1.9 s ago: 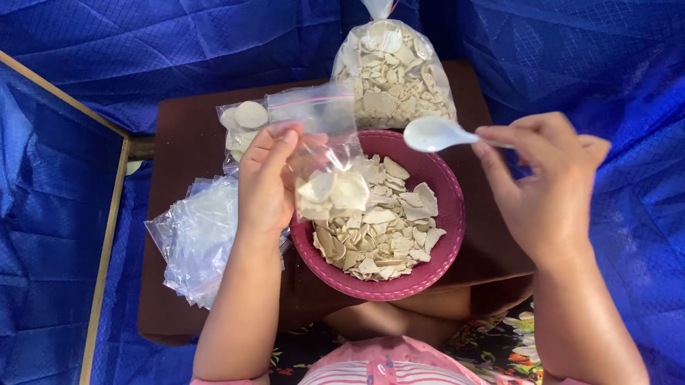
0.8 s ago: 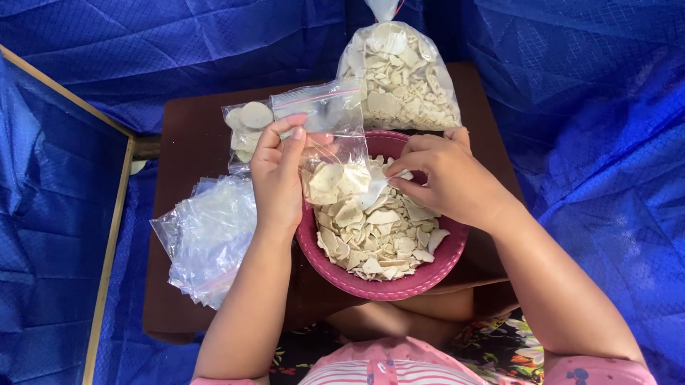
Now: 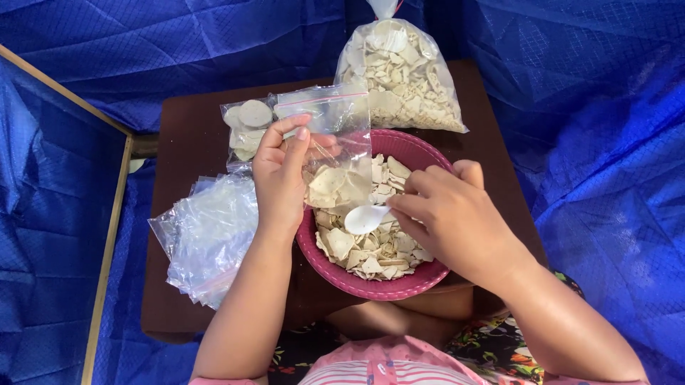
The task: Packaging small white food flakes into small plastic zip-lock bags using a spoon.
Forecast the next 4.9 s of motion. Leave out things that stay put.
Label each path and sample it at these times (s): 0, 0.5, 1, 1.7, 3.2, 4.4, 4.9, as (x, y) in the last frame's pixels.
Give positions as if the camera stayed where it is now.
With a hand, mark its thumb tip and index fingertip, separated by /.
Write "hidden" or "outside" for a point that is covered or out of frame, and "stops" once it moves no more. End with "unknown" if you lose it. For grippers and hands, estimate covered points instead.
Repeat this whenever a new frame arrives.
white plastic spoon: (375, 216) (358, 219) (351, 219) (347, 234) (395, 109) (355, 119) (367, 128)
small clear zip-lock bag with flakes: (332, 148) (331, 146) (332, 150) (337, 149) (349, 175) (352, 182) (351, 183)
white food flake: hidden hidden hidden (333, 245) (373, 125) (358, 138) (364, 143)
left hand: (302, 131)/(306, 119) (301, 132)/(306, 120) (304, 133)/(307, 122) (306, 134)/(310, 122) (340, 157)/(343, 128) (349, 176)/(340, 138) (339, 164)/(340, 144)
right hand: (398, 211)/(402, 212) (382, 218)/(381, 215) (373, 220)/(369, 214) (366, 235)/(368, 228) (428, 111)/(419, 95) (390, 124)/(384, 116) (411, 130)/(400, 121)

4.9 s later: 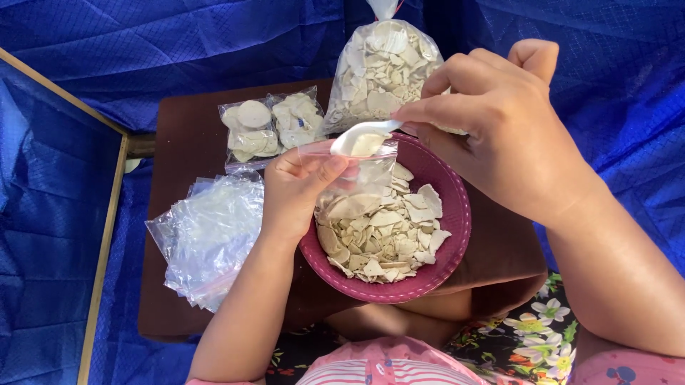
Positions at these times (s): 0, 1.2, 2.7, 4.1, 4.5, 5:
white plastic spoon: (369, 129) (357, 168) (351, 166) (361, 169) (365, 169) (366, 164)
left hand: (339, 165)/(340, 145) (341, 176)/(338, 161) (331, 169)/(328, 160) (370, 215)/(367, 142) (366, 211)/(371, 148) (363, 200)/(366, 185)
right hand: (413, 132)/(402, 123) (385, 156)/(386, 141) (401, 163)/(371, 142) (396, 161)/(395, 153) (399, 159)/(396, 147) (401, 161)/(392, 135)

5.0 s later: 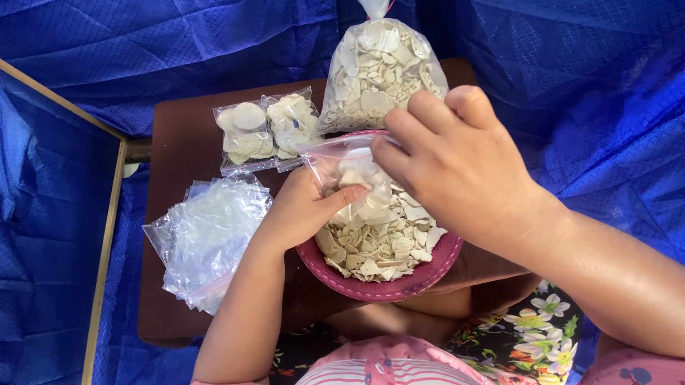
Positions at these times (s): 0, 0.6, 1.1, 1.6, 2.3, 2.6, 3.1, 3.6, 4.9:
white plastic spoon: (359, 161) (375, 139) (371, 235) (343, 231) (344, 232) (361, 240) (421, 150) (378, 115) (347, 164)
small clear zip-lock bag with flakes: (353, 178) (355, 173) (346, 161) (340, 157) (343, 160) (343, 165) (345, 178) stops
white food flake: hidden hidden hidden hidden (325, 240) (340, 247) (389, 153) (343, 128) hidden
left hand: (358, 198)/(361, 183) (359, 206)/(355, 139) (336, 159)/(341, 136) (330, 152)/(334, 132) (342, 148)/(343, 131) (330, 146)/(337, 131) (323, 148)/(328, 129) (342, 172)/(328, 122) (331, 160)/(329, 148)
right hand: (394, 158)/(384, 132) (406, 143)/(405, 122) (406, 266)/(393, 225) (369, 237)/(371, 231) (364, 228)/(370, 231) (384, 239)/(379, 238) (454, 149)/(447, 136) (404, 117)/(394, 101) (368, 157)/(376, 148)

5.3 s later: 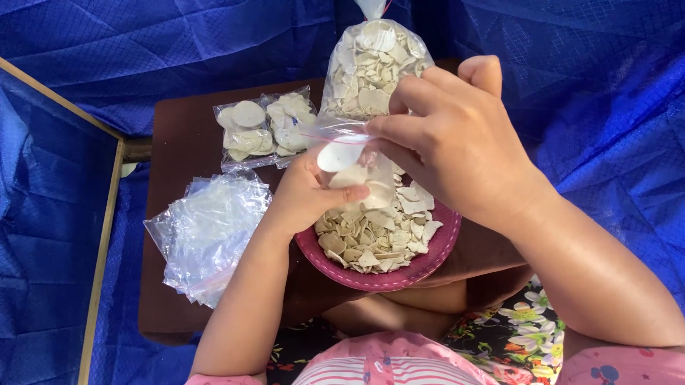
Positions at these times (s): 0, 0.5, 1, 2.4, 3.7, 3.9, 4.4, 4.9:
white plastic spoon: (346, 150) (362, 137) (375, 229) (375, 219) (380, 134) (378, 131) (370, 152) (369, 153)
small clear zip-lock bag with flakes: (355, 168) (350, 171) (337, 155) (337, 151) (345, 173) stops
white food flake: hidden hidden hidden (354, 225) (360, 158) hidden hidden hidden
left hand: (362, 196)/(358, 155) (352, 171)/(350, 143) (330, 145)/(337, 136) (317, 131)/(336, 122) (344, 164)/(338, 139) (336, 162)/(336, 144) (337, 162)/(337, 146) (341, 162)/(341, 147)
right hand: (380, 140)/(375, 132) (396, 139)/(389, 122) (402, 229)/(400, 222) (398, 219)/(389, 214) (411, 129)/(401, 124) (408, 125)/(396, 114) (408, 138)/(390, 125) (410, 146)/(398, 142)

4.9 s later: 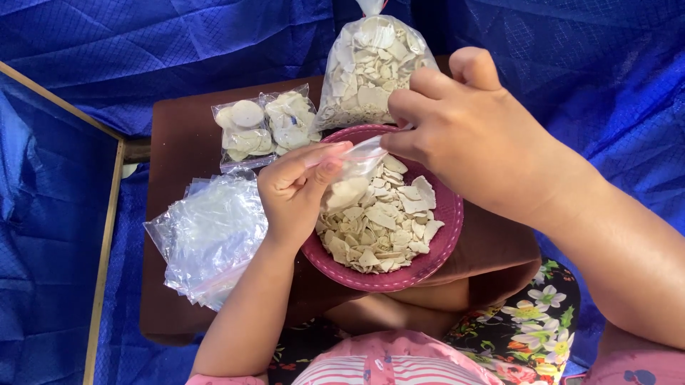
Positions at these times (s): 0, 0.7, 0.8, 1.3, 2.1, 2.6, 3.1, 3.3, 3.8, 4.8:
white plastic spoon: (367, 154) (392, 114) (384, 129) (385, 141) (378, 132) (382, 151) (377, 116) (369, 140) (438, 153) (433, 187)
small clear zip-lock bag with flakes: (346, 175) (367, 147) (363, 148) (364, 148) (357, 149) (354, 154) (352, 158) (349, 157) (334, 158) (326, 156)
left hand: (339, 163)/(339, 148) (365, 182)/(338, 113) (362, 178)/(334, 113) (359, 177)/(333, 113) (340, 156)/(353, 140) (337, 154)/(350, 149) (327, 152)/(340, 145) (325, 158)/(339, 141) (332, 145)/(337, 145) (311, 134)/(331, 135)
right hand: (409, 146)/(396, 142) (428, 100)/(417, 98) (426, 127)/(409, 114) (436, 132)/(413, 127) (425, 129)/(400, 109) (423, 145)/(398, 128) (412, 116)/(397, 97) (406, 144)/(389, 124) (473, 160)/(461, 144) (449, 187)/(444, 186)

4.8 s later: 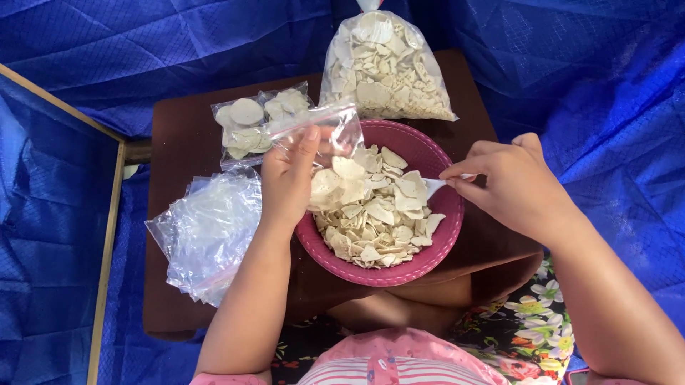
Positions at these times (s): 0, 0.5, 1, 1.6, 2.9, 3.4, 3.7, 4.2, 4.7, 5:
white plastic spoon: (435, 184) (398, 189) (406, 185) (413, 182) (352, 139) (351, 150) (353, 128) (350, 151) (342, 153) (342, 144)
small clear zip-lock bag with flakes: (327, 155) (309, 143) (324, 153) (326, 154) (341, 165) stops
round white food flake: hidden (374, 194) (382, 188) (388, 185) hidden hidden hidden hidden hidden hidden
left hand: (312, 134)/(332, 134) (286, 125)/(307, 121) (316, 133)/(328, 130) (302, 136)/(330, 127) (334, 152)/(332, 130) (335, 150)/(339, 135) (323, 143)/(332, 130) (325, 145)/(333, 129) (317, 141)/(330, 137) (363, 192)/(352, 140)
right hand: (451, 184)/(446, 184) (421, 193)/(410, 189) (427, 190)/(419, 186) (441, 183)/(432, 175) (385, 141)/(374, 130) (382, 144)/(363, 141) (390, 128)/(374, 119) (384, 144)/(372, 137) (367, 147)/(365, 141) (369, 138)/(367, 131)

